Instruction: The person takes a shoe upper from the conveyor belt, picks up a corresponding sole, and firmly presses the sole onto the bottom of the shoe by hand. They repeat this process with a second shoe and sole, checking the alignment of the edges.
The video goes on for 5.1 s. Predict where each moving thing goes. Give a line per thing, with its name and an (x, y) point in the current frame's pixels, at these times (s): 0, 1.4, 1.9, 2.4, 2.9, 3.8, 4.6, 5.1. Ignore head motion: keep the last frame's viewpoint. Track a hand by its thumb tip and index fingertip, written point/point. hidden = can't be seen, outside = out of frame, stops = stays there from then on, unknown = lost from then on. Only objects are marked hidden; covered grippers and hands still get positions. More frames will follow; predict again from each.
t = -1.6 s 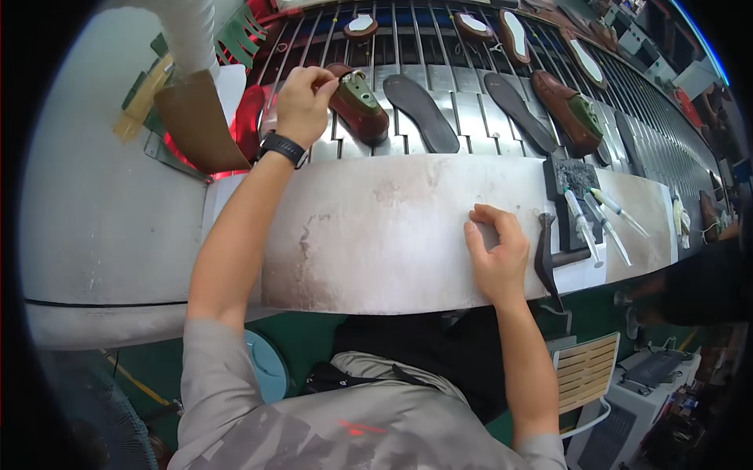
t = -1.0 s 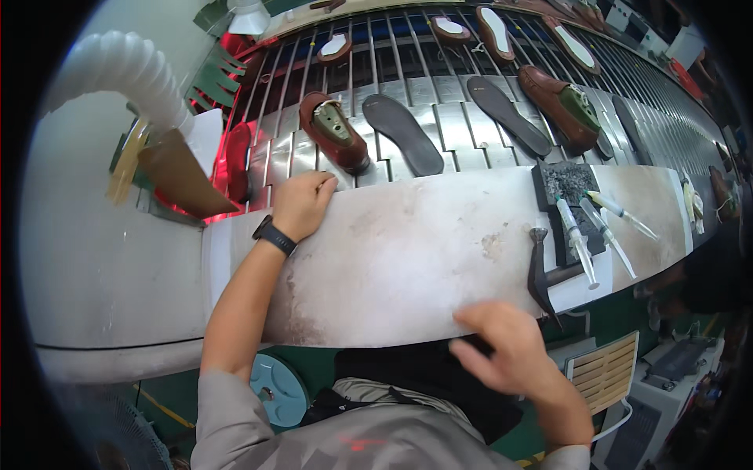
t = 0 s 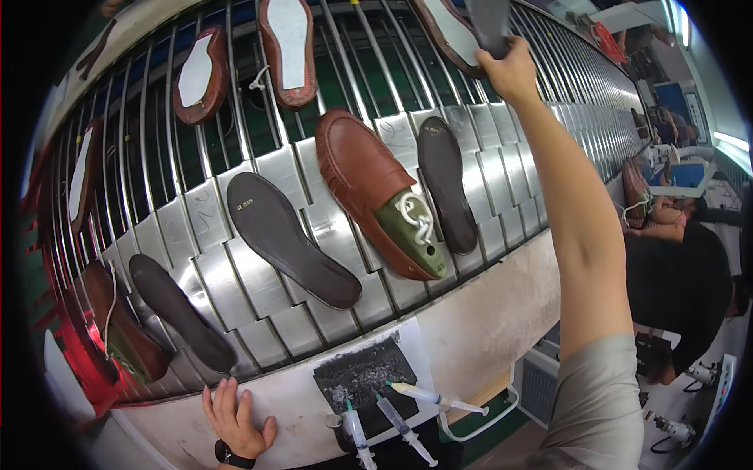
brown leather loafer on a green last: (448, 31) (488, 50) outside outside outside outside stops
dark rubber shoe sole: (489, 21) (513, 55) outside outside outside outside outside outside
left hand: (264, 416)/(240, 390) (263, 411)/(239, 387) (293, 467)/outside outside outside outside outside outside
right hand: (480, 56)/(515, 47) (488, 107)/(528, 95) outside outside/(270, 464) outside outside stops

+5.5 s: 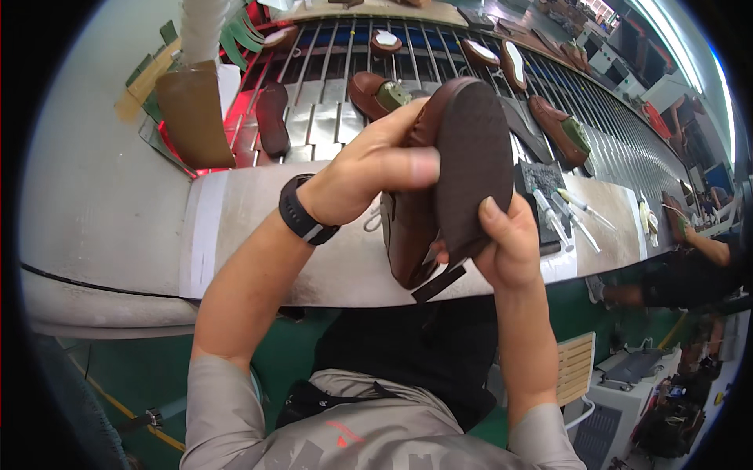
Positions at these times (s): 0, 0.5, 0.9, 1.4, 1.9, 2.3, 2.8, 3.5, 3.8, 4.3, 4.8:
brown leather loafer on a green last: (418, 194) (434, 182) (430, 182) (429, 183) (441, 178) (449, 182) (450, 182) (300, 282) (300, 290) (315, 287) (330, 277)
dark rubber shoe sole: (473, 176) (484, 192) (480, 186) (478, 186) (486, 185) (495, 191) (498, 199) (297, 321) (294, 322) (310, 319) (330, 311)
left hand: (439, 142)/(464, 98) (461, 207)/(469, 114) (438, 246)/(458, 106) (455, 246)/(471, 111) (460, 229)/(471, 116) (474, 219)/(476, 139) (475, 218)/(475, 171) (169, 312)/(232, 287) (179, 320)/(221, 307) (191, 340)/(232, 329) (228, 364)/(270, 323)
right hand: (486, 201)/(451, 187) (480, 236)/(456, 212) (469, 237)/(454, 223) (467, 234)/(458, 222) (464, 239)/(454, 218) (468, 244)/(458, 220) (455, 266)/(453, 239) (367, 312)/(378, 296) (339, 323)/(356, 306) (336, 312)/(360, 297) (366, 284)/(392, 274)

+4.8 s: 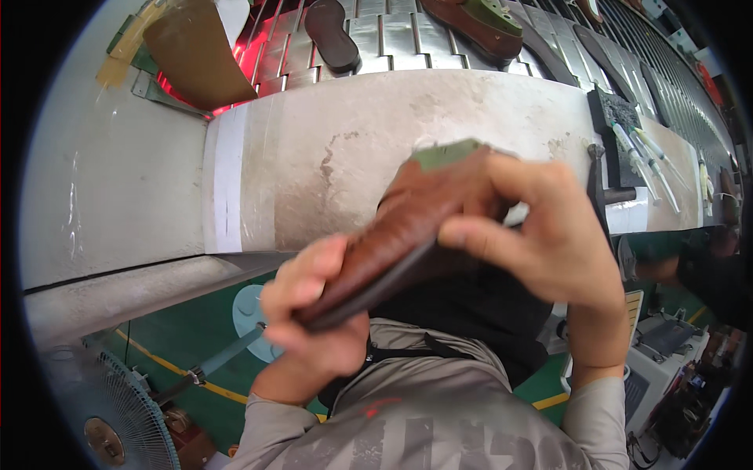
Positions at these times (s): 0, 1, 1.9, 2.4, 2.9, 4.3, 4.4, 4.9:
brown leather loafer on a green last: (406, 223) (452, 180) (461, 166) (467, 153) (482, 133) (525, 164) (523, 169) (508, 185)
dark rubber shoe sole: (406, 270) (469, 221) (469, 207) (489, 180) (495, 177) (579, 237) (572, 231) (565, 236)
left hand: (270, 350)/(322, 290) (417, 265)/(405, 231) (437, 246)/(411, 239) (447, 224)/(414, 230) (462, 203)/(418, 200) (547, 353)/(582, 29) (534, 362)/(578, 23) (537, 362)/(578, 36)
right hand: (452, 231)/(485, 217) (490, 190)/(490, 144) (484, 193)/(484, 143) (483, 192)/(484, 145) (490, 188)/(488, 151) (458, 290)/(595, 128) (449, 283)/(595, 131) (426, 303)/(576, 126)

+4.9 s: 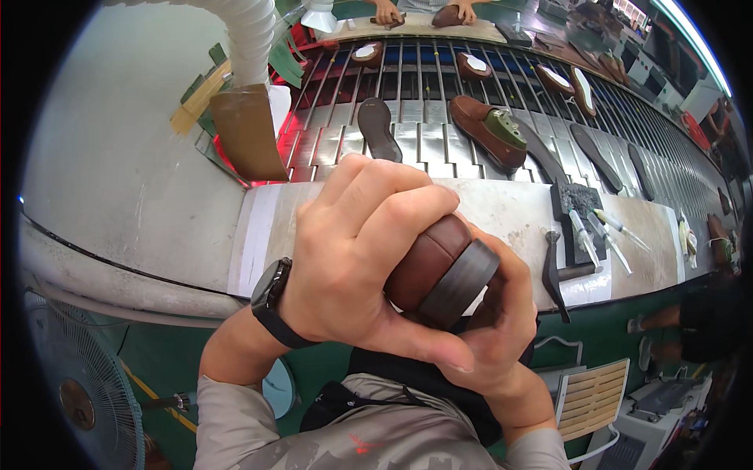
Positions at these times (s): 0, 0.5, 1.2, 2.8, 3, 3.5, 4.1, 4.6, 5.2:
brown leather loafer on a green last: (426, 261) (423, 279) (376, 307) (438, 264) (440, 261) (453, 255) (461, 252) (457, 255) (453, 257)
dark rubber shoe sole: (459, 286) (456, 300) (381, 400) (445, 288) (445, 286) (462, 276) stops
left hand: (457, 366)/(445, 193) (461, 376)/(443, 208) (401, 418)/(369, 353) (431, 295)/(417, 270) (433, 298)/(418, 271) (430, 290)/(412, 268) stops
right hand: (390, 325)/(477, 228) (385, 340)/(467, 238) (369, 385)/(394, 321) (468, 286)/(471, 271) (466, 285)/(470, 271) (487, 276)/(479, 229) (496, 253)/(488, 218) (484, 277)/(474, 218) (461, 287)/(464, 217)

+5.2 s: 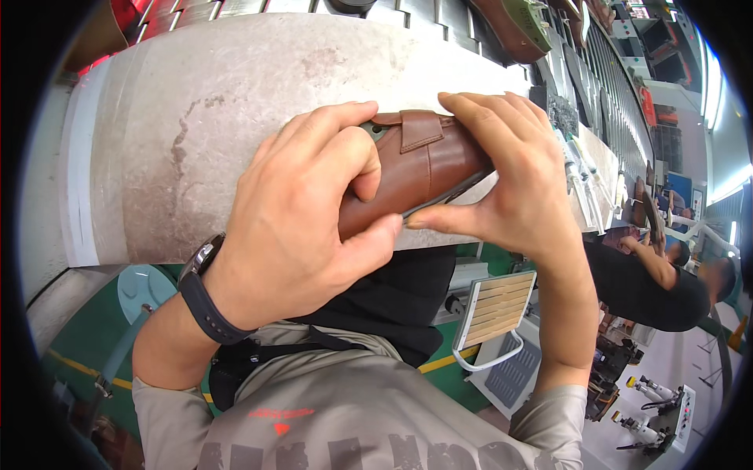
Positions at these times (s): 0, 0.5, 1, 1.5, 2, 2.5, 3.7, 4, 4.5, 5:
brown leather loafer on a green last: (418, 167) (297, 158) (396, 213) (397, 221) (394, 233) (400, 235) (394, 197) (396, 200) (400, 188) (401, 199)
dark rubber shoe sole: (435, 201) (364, 154) (444, 200) (447, 206) (439, 227) (444, 229) (443, 203) (443, 205) (449, 196) (446, 208)
left hand: (367, 214)/(349, 189) (166, 45)/(270, 17) (430, 33)/(389, 74) (436, 37)/(394, 87) (434, 73)/(406, 122) (429, 94)/(402, 112) (438, 35)/(380, 72) (436, 36)/(380, 71) (435, 39)/(374, 70) (428, 43)/(381, 79)
right hand: (417, 214)/(445, 99) (376, 128)/(389, 147) (437, 79)/(421, 111) (406, 105)/(422, 112) (524, 44)/(409, 44) (468, 56)/(422, 80) (448, 165)/(448, 114) (454, 211)/(450, 136) (397, 297)/(477, 210) (432, 131)/(462, 166)

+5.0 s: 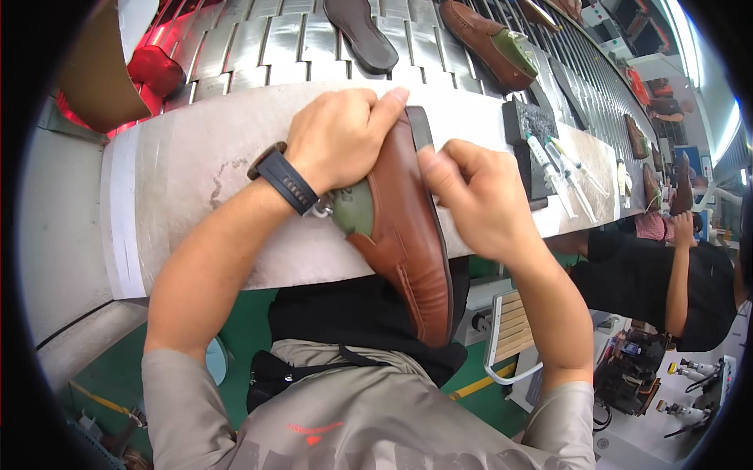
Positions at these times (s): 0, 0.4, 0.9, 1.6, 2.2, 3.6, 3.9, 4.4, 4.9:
brown leather loafer on a green last: (402, 223) (405, 235) (401, 283) (570, 291) (524, 342) (354, 218) (405, 212) (371, 265) (371, 271)
dark rubber shoe sole: (440, 226) (445, 227) (436, 274) (611, 240) (559, 289) (396, 220) (386, 214) (372, 205) (359, 197)
left hand: (403, 93)/(373, 128) (415, 187)/(409, 146) (421, 253)/(409, 206) (503, 383)/(664, 141) (493, 376)/(579, 324) (402, 334)/(413, 323) (400, 276)/(398, 202) (404, 247)/(380, 130) (412, 282)/(415, 192)
right hand: (415, 165)/(448, 189) (444, 158)/(448, 204) (432, 239)/(448, 266) (636, 301)/(558, 282) (583, 315)/(546, 328) (413, 283)/(427, 283) (397, 316)/(452, 249) (372, 325)/(410, 286) (371, 314)/(372, 271)

